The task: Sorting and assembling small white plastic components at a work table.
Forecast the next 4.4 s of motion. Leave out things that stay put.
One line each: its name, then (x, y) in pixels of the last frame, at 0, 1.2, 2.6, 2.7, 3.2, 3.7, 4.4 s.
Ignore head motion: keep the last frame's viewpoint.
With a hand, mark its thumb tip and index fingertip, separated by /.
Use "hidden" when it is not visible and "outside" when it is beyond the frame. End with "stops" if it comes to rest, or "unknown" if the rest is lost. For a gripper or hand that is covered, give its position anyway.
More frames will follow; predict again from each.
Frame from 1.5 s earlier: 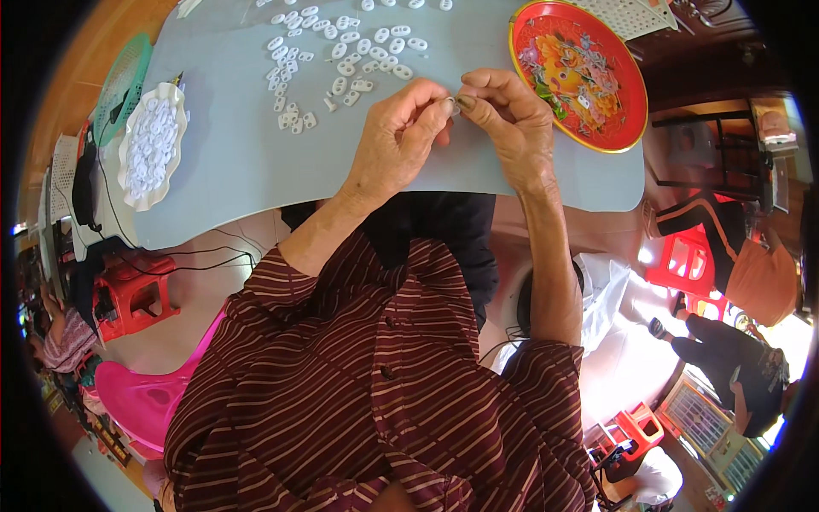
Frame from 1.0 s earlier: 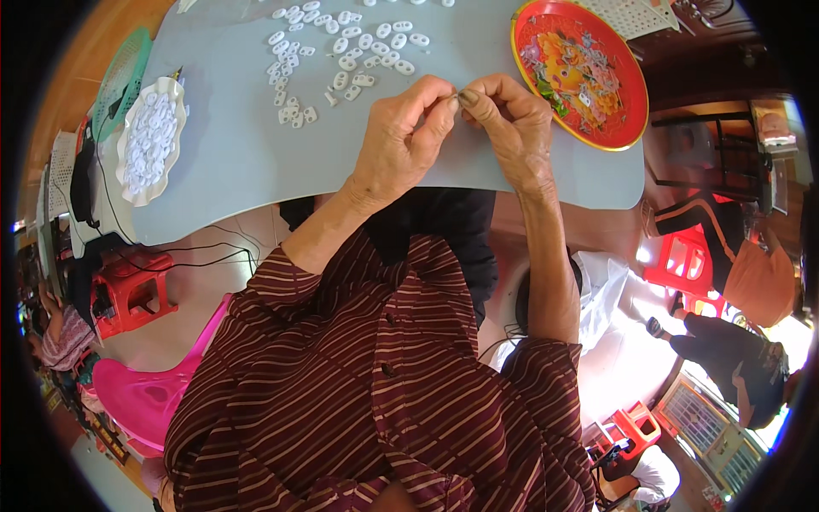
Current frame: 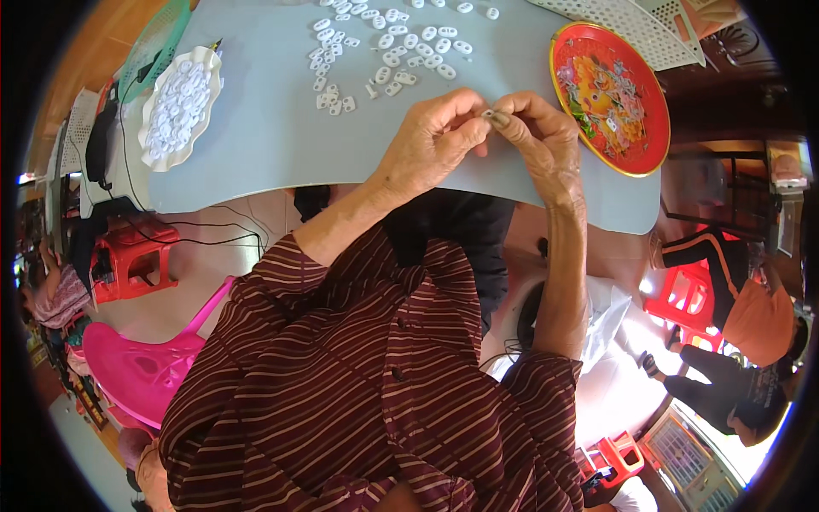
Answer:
white plastic switch base: (489, 115) (500, 96) (500, 98) (500, 97) (503, 99) (499, 106) (496, 112)
white oval plastic cover: hidden (485, 89) (506, 88) (507, 86) (506, 92) (501, 96) (499, 106)
left hand: (486, 124)/(483, 128) (484, 91)/(480, 86) (507, 73)/(503, 71) (501, 76)/(494, 81) (500, 84)/(486, 99) (496, 87)/(479, 97) (494, 99)/(475, 105)
right hand: (496, 110)/(494, 115) (511, 98)/(505, 94) (508, 98)/(514, 82) (509, 97)/(515, 81) (506, 102)/(514, 84) (482, 115)/(500, 88) (482, 116)/(500, 108)

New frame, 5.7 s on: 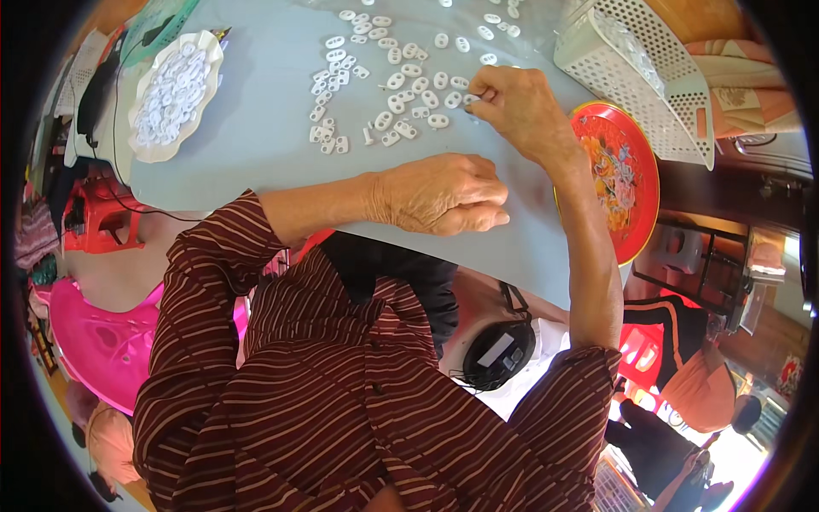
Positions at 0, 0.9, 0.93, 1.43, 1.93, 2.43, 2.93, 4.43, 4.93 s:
white oval plastic cover: (471, 100) (503, 117) (502, 118) (496, 134) (492, 140) hidden hidden (488, 168) (492, 169)
left hand: (496, 224)/(472, 209) (491, 117)/(489, 143) (492, 118)/(489, 139) (480, 137)/(485, 127) (473, 142)/(480, 131) (474, 157)/(491, 140) (487, 233)/(486, 217) (477, 139)/(475, 146) (480, 150)/(477, 157)
right hand: (476, 102)/(481, 93) (509, 120)/(495, 120) (508, 120)/(496, 121) (516, 133)/(498, 132) (495, 140)/(495, 140) (512, 105)/(508, 99) (439, 52)/(437, 43) (508, 142)/(506, 139) (586, 187)/(586, 178)

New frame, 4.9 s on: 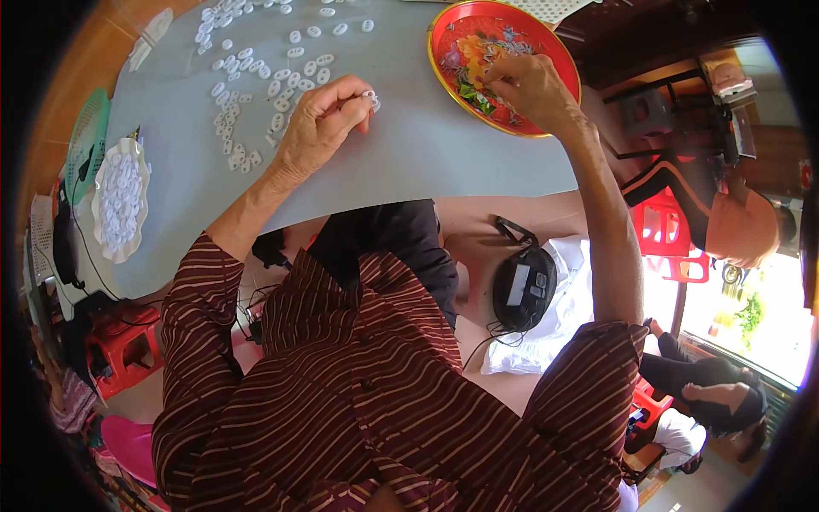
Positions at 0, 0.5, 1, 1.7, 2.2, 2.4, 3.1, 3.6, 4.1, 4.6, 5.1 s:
white plastic switch base: (370, 96) (371, 99) (370, 96) (367, 88) (370, 91) (373, 94) (381, 101) (381, 98) (384, 97) (402, 83) (397, 90)
left hand: (366, 101)/(370, 108) (368, 103)/(369, 110) (370, 100)/(370, 109) (362, 92)/(369, 104) (365, 97)/(370, 107) (368, 101)/(371, 109) (379, 105)/(384, 114) (378, 103)/(384, 112) (380, 104)/(387, 110) (346, 73)/(347, 66) (377, 117)/(379, 98)
right hand: (493, 82)/(490, 76) (497, 83)/(492, 79) (487, 71)/(491, 66) (390, 84)/(388, 76) (387, 87)/(390, 69) (388, 90)/(393, 70) (391, 88)/(391, 99) (395, 80)/(391, 99) (389, 86)/(392, 102) (404, 87)/(406, 96) (401, 96)/(407, 100)

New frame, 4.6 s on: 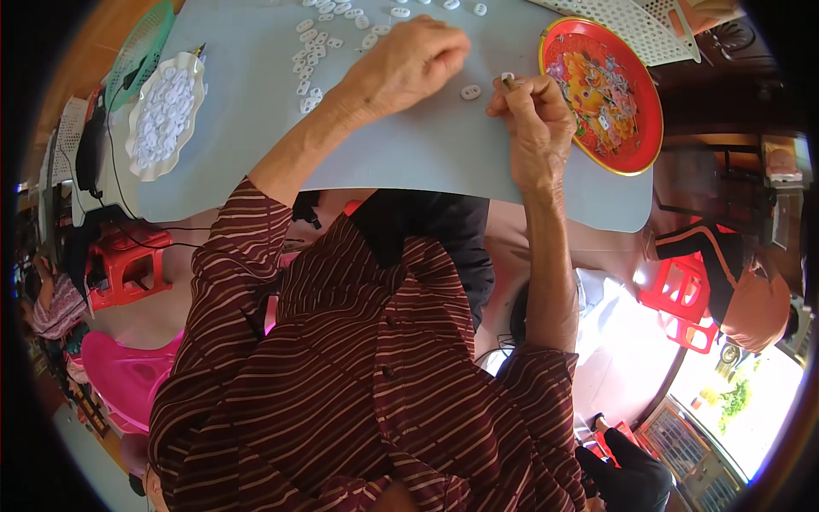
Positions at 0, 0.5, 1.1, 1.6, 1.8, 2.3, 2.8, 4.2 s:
white oval plastic cover: (471, 92) (482, 99) (484, 87) (485, 77) (486, 71) (487, 64) (493, 63) (500, 68)
left hand: (453, 51)/(455, 44) (470, 104)/(477, 86) (471, 93)/(472, 81) (471, 79)/(476, 74) (471, 74)/(478, 68) (476, 55)/(483, 53) (490, 51)/(492, 52) (489, 67)/(486, 73)
right hand: (509, 83)/(509, 93) (504, 92)/(510, 97) (510, 88)/(515, 90) (514, 80)/(512, 78) (511, 80)/(509, 77) (502, 81)/(504, 79) (493, 85)/(497, 84) (499, 86)/(498, 85)

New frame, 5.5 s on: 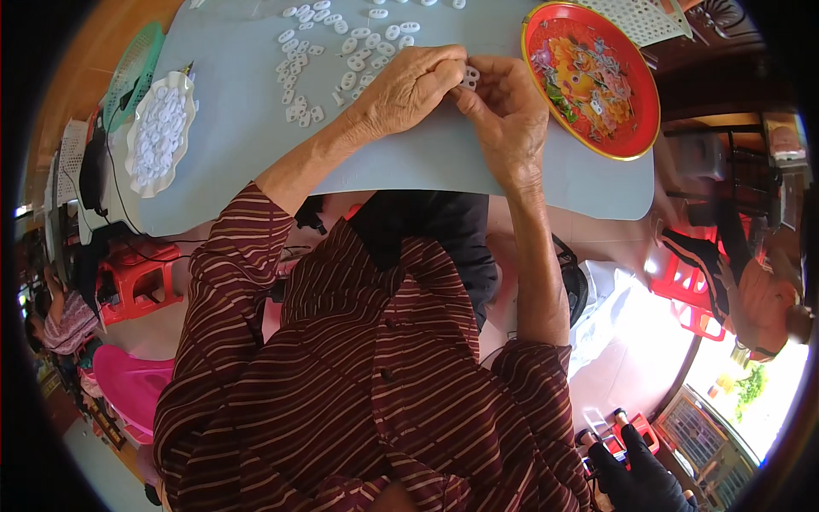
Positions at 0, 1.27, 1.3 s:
white oval plastic cover: (471, 74) (478, 69) (484, 62)
white plastic switch base: (468, 84) (479, 79) (483, 73)
left hand: (457, 66)/(450, 73) (473, 69)/(463, 82) (478, 69)/(466, 83)
right hand: (454, 90)/(474, 68) (492, 69)/(487, 65) (501, 64)/(494, 60)

